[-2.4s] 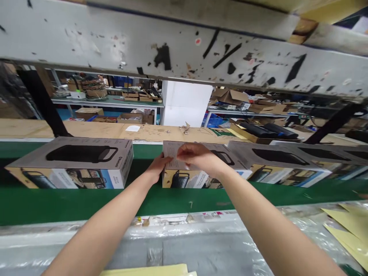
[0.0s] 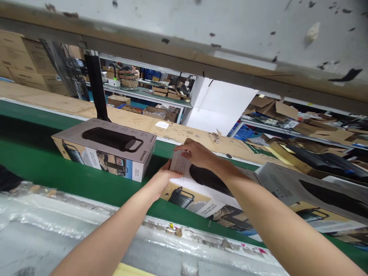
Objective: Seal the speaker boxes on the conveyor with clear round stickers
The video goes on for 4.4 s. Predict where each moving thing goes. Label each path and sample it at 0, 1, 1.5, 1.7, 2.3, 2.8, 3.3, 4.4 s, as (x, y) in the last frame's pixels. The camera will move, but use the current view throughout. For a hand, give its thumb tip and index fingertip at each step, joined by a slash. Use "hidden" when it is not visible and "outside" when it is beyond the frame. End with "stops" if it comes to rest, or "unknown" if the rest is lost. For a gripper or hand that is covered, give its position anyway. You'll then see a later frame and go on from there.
printed speaker box: (207, 189) (200, 192) (228, 192) (259, 199) (259, 199) (259, 199) (259, 199) (184, 177)
clear round sticker: hidden hidden (252, 184) (275, 210) (269, 205) (247, 191) (256, 206) (248, 181)
left hand: (184, 175)/(183, 161) (175, 172)/(158, 159) (192, 173)/(185, 154) (262, 220)/(238, 186) (265, 210)/(243, 197) (263, 205)/(239, 201) (270, 222)/(244, 214) (232, 174)/(240, 184)
right hand: (183, 152)/(174, 151) (168, 154)/(167, 161) (268, 183)/(258, 161) (298, 211)/(286, 184) (311, 221)/(303, 199) (269, 211)/(274, 194) (264, 206)/(257, 203) (256, 185)/(256, 186)

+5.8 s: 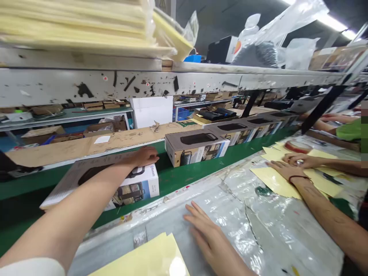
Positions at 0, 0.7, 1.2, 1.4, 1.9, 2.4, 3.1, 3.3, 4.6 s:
printed speaker box: (108, 183) (66, 189) (41, 204) stops
left hand: (157, 157)/(154, 162) (124, 173)/(127, 164) outside outside outside outside outside outside outside
right hand: (194, 229)/(180, 218) outside outside outside outside outside outside outside outside/(133, 254)

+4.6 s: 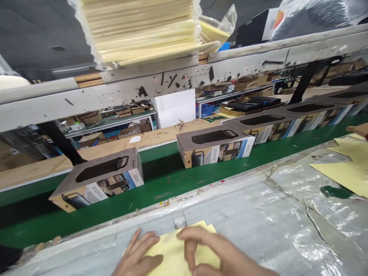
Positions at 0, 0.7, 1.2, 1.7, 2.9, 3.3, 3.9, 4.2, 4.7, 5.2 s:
printed speaker box: (215, 145) (210, 144) (210, 145) (208, 145) (197, 152) (196, 154) (158, 166) (154, 168) (149, 167) (143, 169)
clear round sticker: hidden (179, 127) (168, 139) (169, 139) hidden hidden hidden hidden hidden hidden
left hand: outside/(160, 263) (192, 147)/(183, 143) (187, 153)/(180, 145) (184, 154)/(176, 147) unknown
right hand: (195, 257)/(181, 223) (183, 138)/(181, 128) (174, 146)/(169, 139) (175, 143)/(169, 138) (201, 138)/(197, 119) (206, 144)/(216, 132) (166, 160)/(169, 144) (187, 148)/(188, 148) (187, 150)/(190, 146) (189, 145)/(192, 141)

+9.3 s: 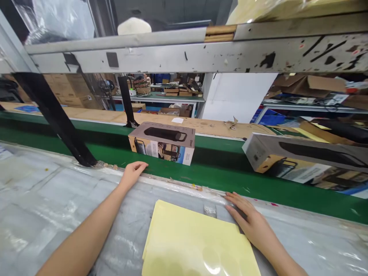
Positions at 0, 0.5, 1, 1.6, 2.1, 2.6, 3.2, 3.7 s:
left hand: (147, 164)/(148, 166) (148, 163)/(147, 164) (149, 164)/(148, 165) (150, 165)/(148, 165) (151, 164)/(149, 166) (184, 214)/(182, 212) (188, 241)/(188, 236) (190, 240)/(189, 237)
right hand: (227, 205)/(223, 197) (227, 204)/(222, 197) (227, 204)/(222, 197) (228, 204)/(222, 197) (227, 215)/(218, 210) (212, 230)/(206, 235) (212, 228)/(203, 235) (213, 230)/(203, 237)

